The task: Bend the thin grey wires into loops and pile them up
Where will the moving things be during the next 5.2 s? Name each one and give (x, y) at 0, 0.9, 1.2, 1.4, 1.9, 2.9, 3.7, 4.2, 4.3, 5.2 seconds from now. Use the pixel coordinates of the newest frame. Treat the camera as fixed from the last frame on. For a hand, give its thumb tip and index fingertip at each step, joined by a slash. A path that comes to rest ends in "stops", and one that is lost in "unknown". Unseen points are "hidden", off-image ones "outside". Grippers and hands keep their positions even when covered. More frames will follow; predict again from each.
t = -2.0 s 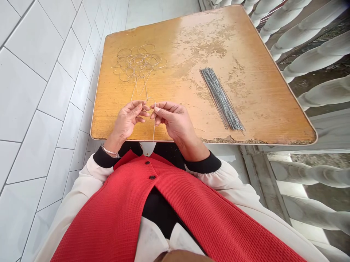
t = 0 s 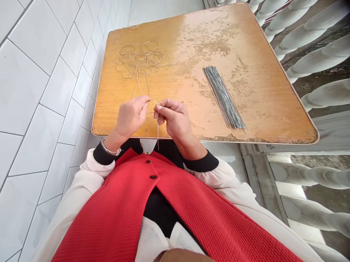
thin grey wire: (157, 117) (155, 115) (154, 115) (155, 115) (154, 116) (151, 112) (158, 80) (158, 83) stops
left hand: (148, 102)/(152, 105) (144, 104)/(149, 102) (146, 102)/(148, 101) (148, 100)/(149, 104) (149, 100)/(148, 107) (145, 98)/(146, 104) (147, 111)/(147, 110) (152, 114)/(152, 111) (153, 116)/(154, 112) (150, 119)/(152, 116)
right hand: (151, 104)/(157, 112) (151, 106)/(150, 109) (149, 108)/(150, 109) (149, 106)/(151, 110) (148, 105)/(151, 110) (150, 104)/(152, 107) (163, 78)/(158, 78) (166, 83)/(163, 80) (166, 85)/(160, 82) (221, 92)/(222, 89)

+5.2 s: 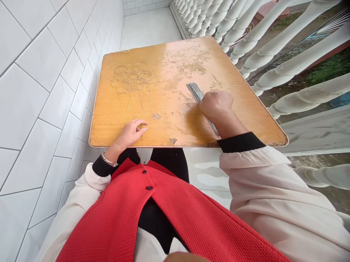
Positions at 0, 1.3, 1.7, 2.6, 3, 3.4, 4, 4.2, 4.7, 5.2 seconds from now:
thin grey wire: hidden (203, 117) (163, 133) (153, 118) (153, 118) (148, 115) (151, 114) (151, 116) stops
left hand: (145, 129)/(147, 127) (137, 118)/(138, 114) (137, 119)/(138, 119) (141, 107)/(134, 109) (139, 104)/(134, 108) (139, 98)/(141, 103) (132, 103)/(134, 108) (132, 103)/(134, 107) (136, 105)/(135, 109) (138, 104)/(139, 106)
right hand: (205, 105)/(205, 102) (187, 106)/(179, 101) (146, 126)/(143, 126) (144, 113)/(144, 116) (145, 113)/(144, 115) (144, 111)/(143, 113) (146, 114)/(145, 112) (146, 115)/(146, 115) (145, 109)/(146, 113) (146, 108)/(146, 112)

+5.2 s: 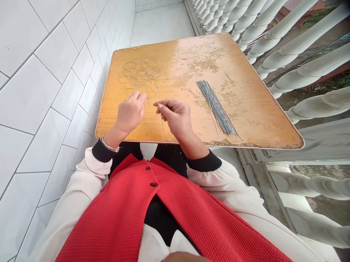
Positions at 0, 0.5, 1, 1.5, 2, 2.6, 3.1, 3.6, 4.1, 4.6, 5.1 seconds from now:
thin grey wire: (160, 111) (160, 113) (160, 113) (156, 110) (156, 109) (155, 112) (154, 112) (155, 119) (153, 120) (150, 121) (150, 113)
left hand: (146, 99)/(146, 101) (149, 102)/(147, 107) (148, 100)/(147, 105) (150, 93)/(150, 101) (146, 90)/(149, 100) (149, 90)/(146, 101) (147, 95)/(147, 93) (147, 111)/(153, 109) (148, 111)/(151, 108) (148, 112)/(143, 113) (149, 109)/(142, 113)

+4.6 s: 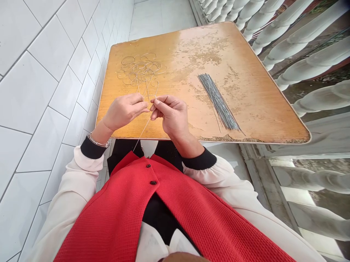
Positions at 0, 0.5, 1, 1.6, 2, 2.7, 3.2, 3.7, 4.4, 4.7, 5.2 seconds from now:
thin grey wire: (150, 118) (149, 109) (150, 107) (150, 107) (149, 112) (148, 120) (149, 119) (149, 114) (150, 107) stops
left hand: (147, 109)/(142, 110) (148, 105)/(142, 110) (149, 105)/(149, 107) (146, 101)/(144, 94) (149, 99)/(150, 106) (146, 98)/(149, 105) (147, 102)/(148, 95) (147, 100)/(147, 99) (149, 105)/(150, 103) stops
right hand: (151, 98)/(151, 104) (151, 100)/(150, 104) (150, 97)/(152, 102) (150, 98)/(152, 104) (148, 101)/(151, 108) (148, 103)/(151, 112) (149, 103)/(152, 112) (146, 105)/(149, 111) (154, 104)/(147, 104) (152, 106)/(147, 110) (149, 103)/(149, 110)

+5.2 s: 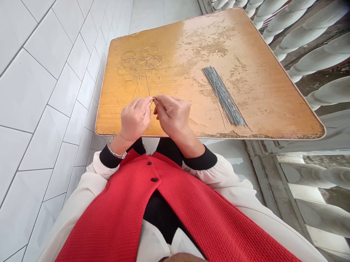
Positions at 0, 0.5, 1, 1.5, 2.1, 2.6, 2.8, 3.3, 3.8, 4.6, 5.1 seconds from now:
thin grey wire: (153, 103) (152, 106) (155, 108) (161, 108) (157, 109) (154, 112) (155, 112) (155, 115) (158, 117) (155, 114) (156, 111)
left hand: (150, 102)/(152, 102) (148, 97)/(148, 99) (152, 99)/(149, 103) (152, 101)/(150, 103) (153, 94)/(151, 107) (151, 94)/(151, 102) (152, 94)/(151, 103) (152, 98)/(151, 103) (154, 108)/(157, 103) (157, 105)/(155, 108) (158, 104)/(157, 109)
right hand: (149, 100)/(149, 107) (152, 104)/(153, 111) (154, 102)/(154, 105) (159, 96)/(163, 105) (157, 100)/(158, 109) (153, 107)/(153, 103) (153, 106)/(154, 107) (153, 107)/(156, 106) (156, 106)/(157, 99) (153, 109)/(155, 103) (152, 110)/(153, 104)

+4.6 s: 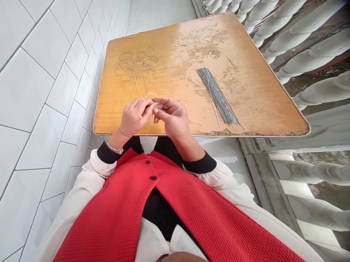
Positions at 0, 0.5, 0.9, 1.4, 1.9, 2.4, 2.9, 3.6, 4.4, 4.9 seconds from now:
thin grey wire: (153, 113) (154, 110) (154, 110) (155, 113) (156, 113) (157, 112) (160, 95) (163, 89) (162, 88) (160, 89)
left hand: (154, 105)/(152, 108) (155, 104)/(154, 108) (156, 104)/(155, 106) (147, 97)/(146, 104) (149, 100)/(149, 107) (143, 100)/(145, 101) (148, 113)/(148, 112) (156, 118)/(159, 113) (153, 115)/(157, 111) (159, 114)/(162, 110)
right hand: (150, 108)/(152, 103) (149, 109)/(150, 103) (149, 109)/(152, 102) (151, 109)/(153, 103) (152, 103)/(153, 107) (155, 97)/(159, 102) (158, 84)/(162, 83) (168, 86)/(165, 85) (168, 89)/(161, 90) (166, 91)/(156, 92)

